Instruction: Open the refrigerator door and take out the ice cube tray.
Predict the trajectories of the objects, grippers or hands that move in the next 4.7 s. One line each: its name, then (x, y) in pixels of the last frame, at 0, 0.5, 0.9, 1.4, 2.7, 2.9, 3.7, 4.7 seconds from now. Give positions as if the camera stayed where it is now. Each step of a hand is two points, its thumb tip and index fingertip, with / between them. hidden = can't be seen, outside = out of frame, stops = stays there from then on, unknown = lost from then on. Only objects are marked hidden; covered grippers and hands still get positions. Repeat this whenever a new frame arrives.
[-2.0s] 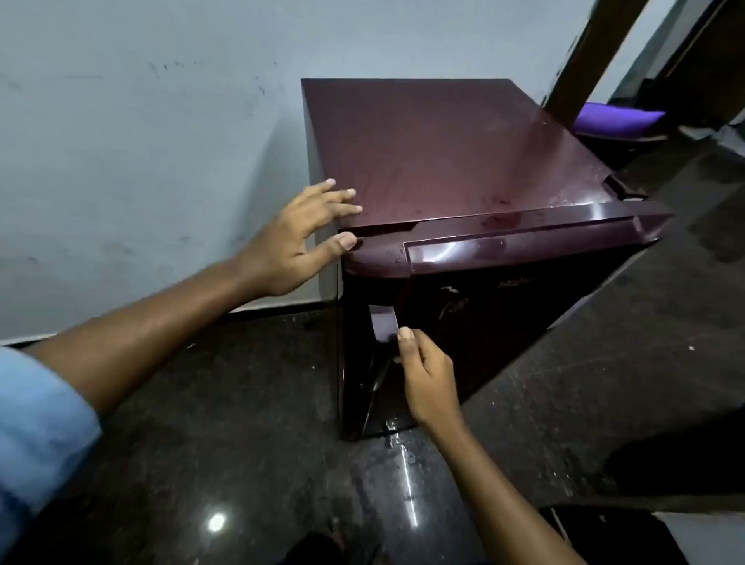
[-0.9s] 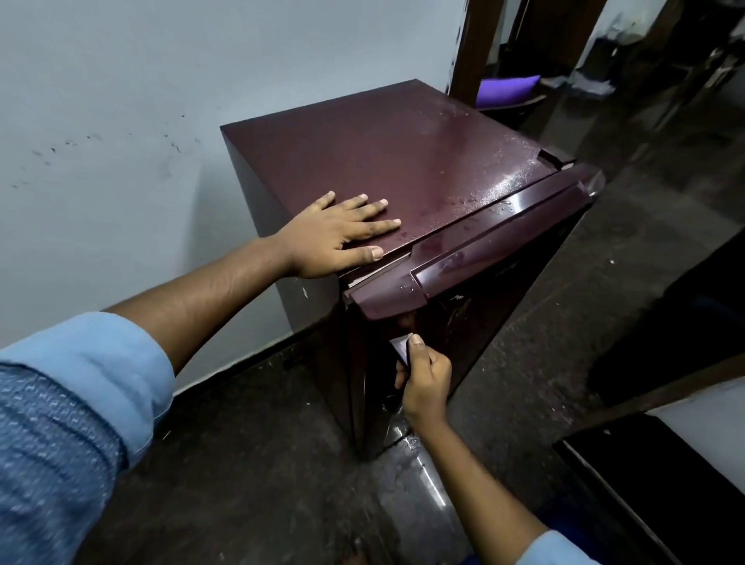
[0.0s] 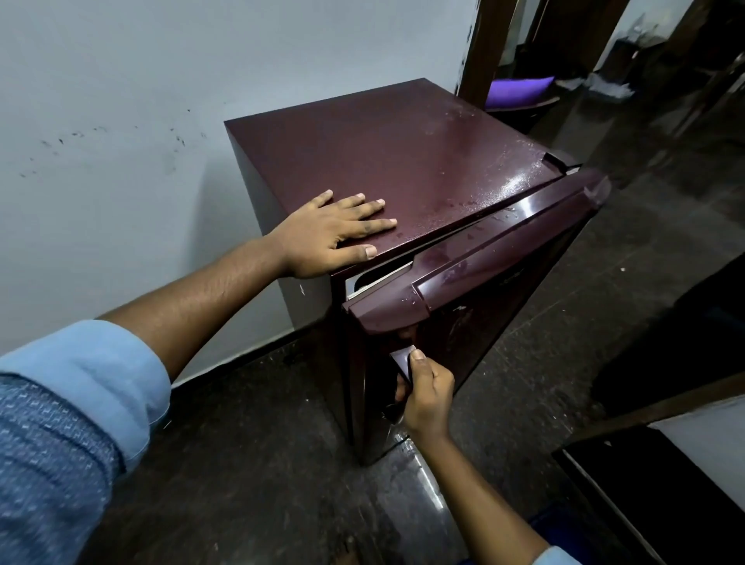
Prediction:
maroon refrigerator door: (468, 303) (469, 312) (474, 329) (508, 360) (581, 365) (583, 360) (587, 355) (594, 326)
left hand: (374, 247)/(393, 218) (376, 249)/(392, 219) (457, 290)/(481, 249) (580, 344)/(624, 314) outside outside outside (485, 357)/(472, 308)
right hand: (416, 353)/(405, 388) (432, 368)/(419, 402) (488, 406)/(485, 442) (638, 472)/(631, 497) outside outside outside (529, 302)/(545, 263)

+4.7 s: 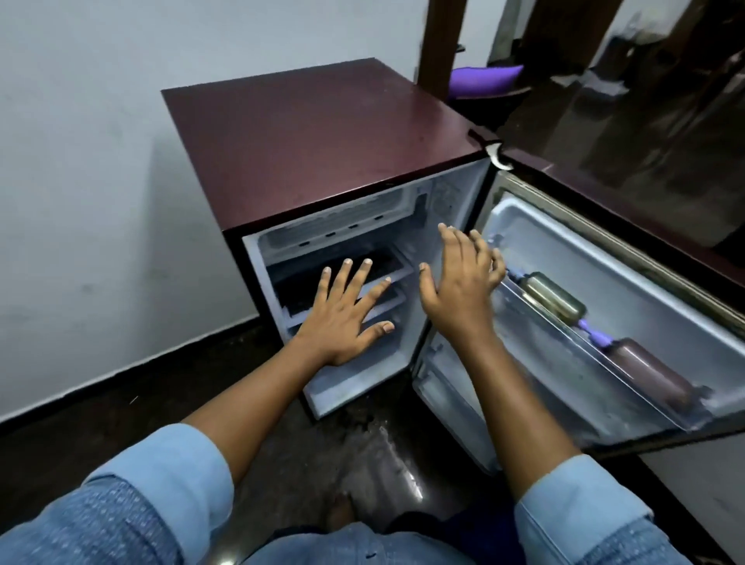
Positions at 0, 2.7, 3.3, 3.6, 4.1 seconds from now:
white ice cube tray: hidden (344, 233) (361, 276) (374, 293) (400, 298)
left hand: (390, 321)/(384, 275) (305, 237)/(304, 238) (319, 271)/(310, 278) (315, 288)/(311, 291) (334, 266)/(335, 271)
right hand: (428, 266)/(446, 229) (389, 222)/(384, 228) (405, 241)/(411, 251) (425, 253)/(434, 271) (467, 271)/(455, 287)

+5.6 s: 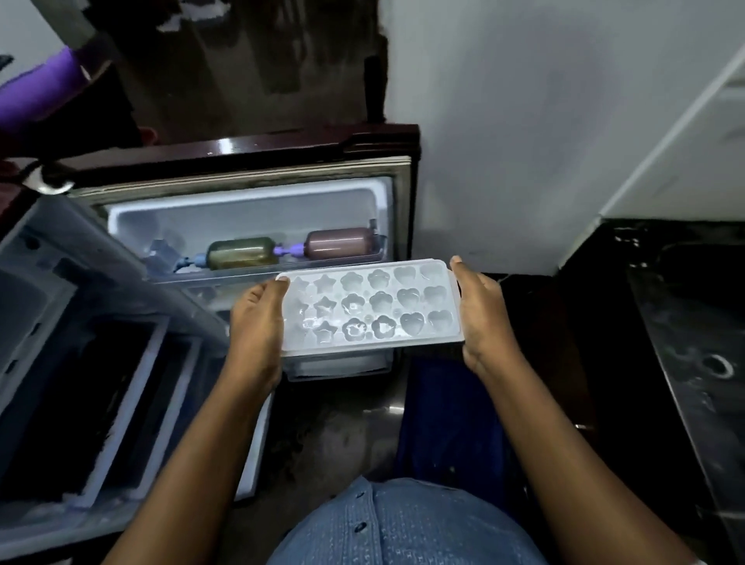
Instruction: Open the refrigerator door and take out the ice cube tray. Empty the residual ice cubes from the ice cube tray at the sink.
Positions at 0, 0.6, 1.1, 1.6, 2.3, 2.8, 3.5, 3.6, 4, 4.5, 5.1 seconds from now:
white ice cube tray: (369, 306) (531, 302) (696, 321) outside outside outside outside outside outside outside outside
left hand: (286, 278)/(298, 284) (460, 257)/(465, 261) (629, 248)/(632, 256) outside outside outside outside outside outside outside outside
right hand: (451, 258)/(434, 283) (637, 278)/(600, 300) outside outside outside outside outside outside outside outside outside

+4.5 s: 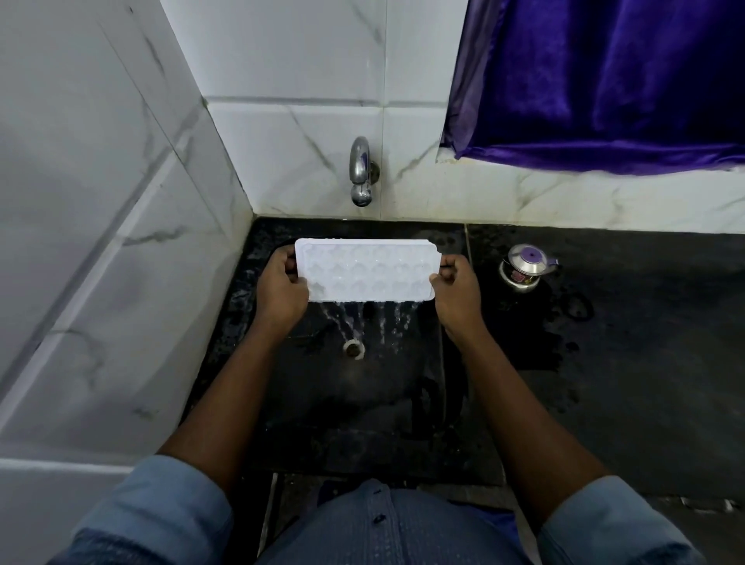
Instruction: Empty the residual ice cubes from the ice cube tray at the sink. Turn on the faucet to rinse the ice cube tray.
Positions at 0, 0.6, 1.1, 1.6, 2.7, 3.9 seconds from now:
white ice cube tray: (367, 270) (367, 265) (361, 272) (362, 275) (366, 278) (335, 271)
left hand: (297, 286)/(300, 253) (300, 282)/(302, 266) (279, 292)/(286, 276) (263, 304)/(278, 279) (284, 300)/(295, 271) (264, 258)/(299, 268)
right hand: (434, 278)/(435, 266) (440, 272)/(440, 258) (444, 278)/(440, 266) (452, 283)/(448, 262) (444, 282)/(445, 263) (366, 185)/(359, 195)

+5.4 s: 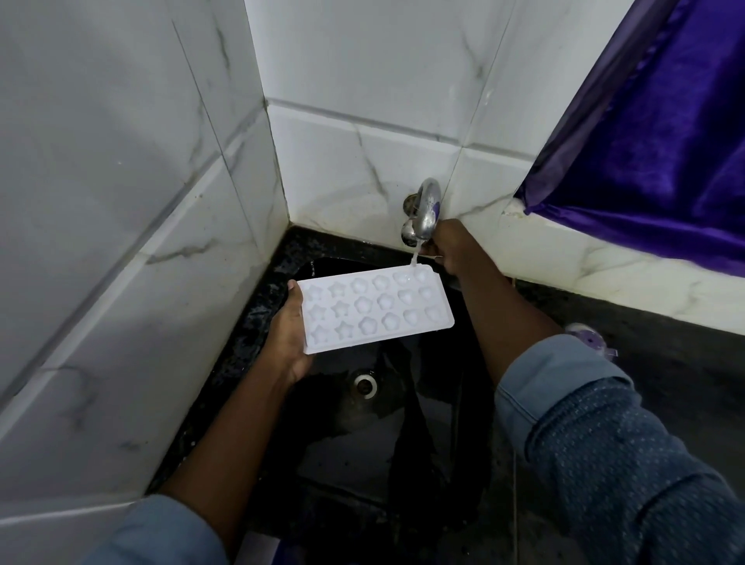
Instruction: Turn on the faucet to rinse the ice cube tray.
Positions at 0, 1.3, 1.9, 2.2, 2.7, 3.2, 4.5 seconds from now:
white ice cube tray: (374, 308) (436, 292) (406, 266) (379, 267) (349, 291) (393, 318) (384, 261)
left hand: (296, 281)/(336, 294) (369, 262)/(401, 277) (335, 237)/(369, 253) (305, 239)/(344, 252) (277, 266)/(312, 275) (322, 287)/(359, 297) (307, 231)/(348, 244)
right hand: (417, 227)/(414, 231) (508, 261)/(498, 284) (472, 235)/(461, 257) (446, 236)/(437, 262) (433, 253)/(409, 273) (476, 280)/(447, 300) (460, 230)/(442, 244)

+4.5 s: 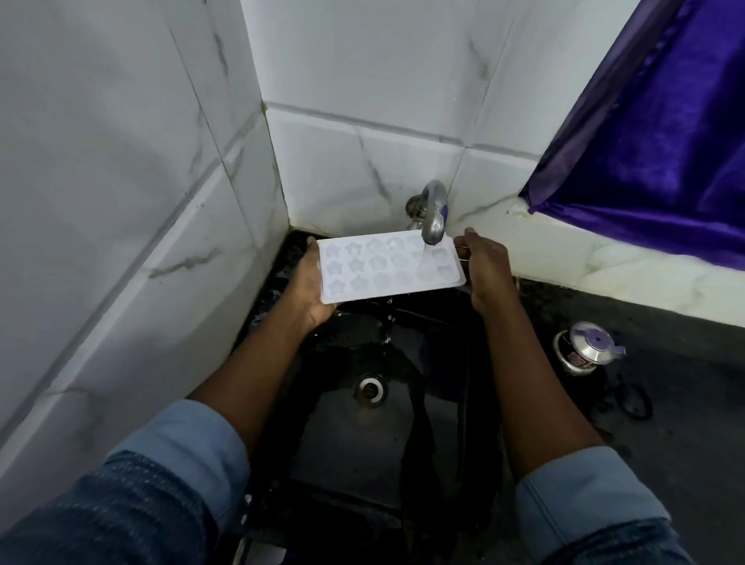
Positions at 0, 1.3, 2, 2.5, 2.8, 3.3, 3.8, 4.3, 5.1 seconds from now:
white ice cube tray: (390, 266) (458, 291) (368, 290) (359, 321) (372, 359) (384, 397) (377, 398) (380, 405) (380, 406)
chrome faucet knob: (418, 227) (418, 227) (415, 235) (419, 239) (420, 246) stops
left hand: (311, 236)/(353, 249) (384, 261)/(423, 274) (286, 265)/(330, 272) (270, 297)/(316, 302) (284, 325)/(331, 334) (298, 354)/(345, 363) (291, 352)/(339, 362) (295, 360)/(343, 368) (295, 360)/(343, 368)
right hand: (466, 232)/(449, 246) (532, 280)/(516, 280) (411, 240)/(411, 251) (431, 234)/(415, 255) (461, 311)/(453, 306) (445, 384)/(445, 369) (434, 395)/(438, 368) (440, 399)/(443, 376) (438, 401)/(447, 379)

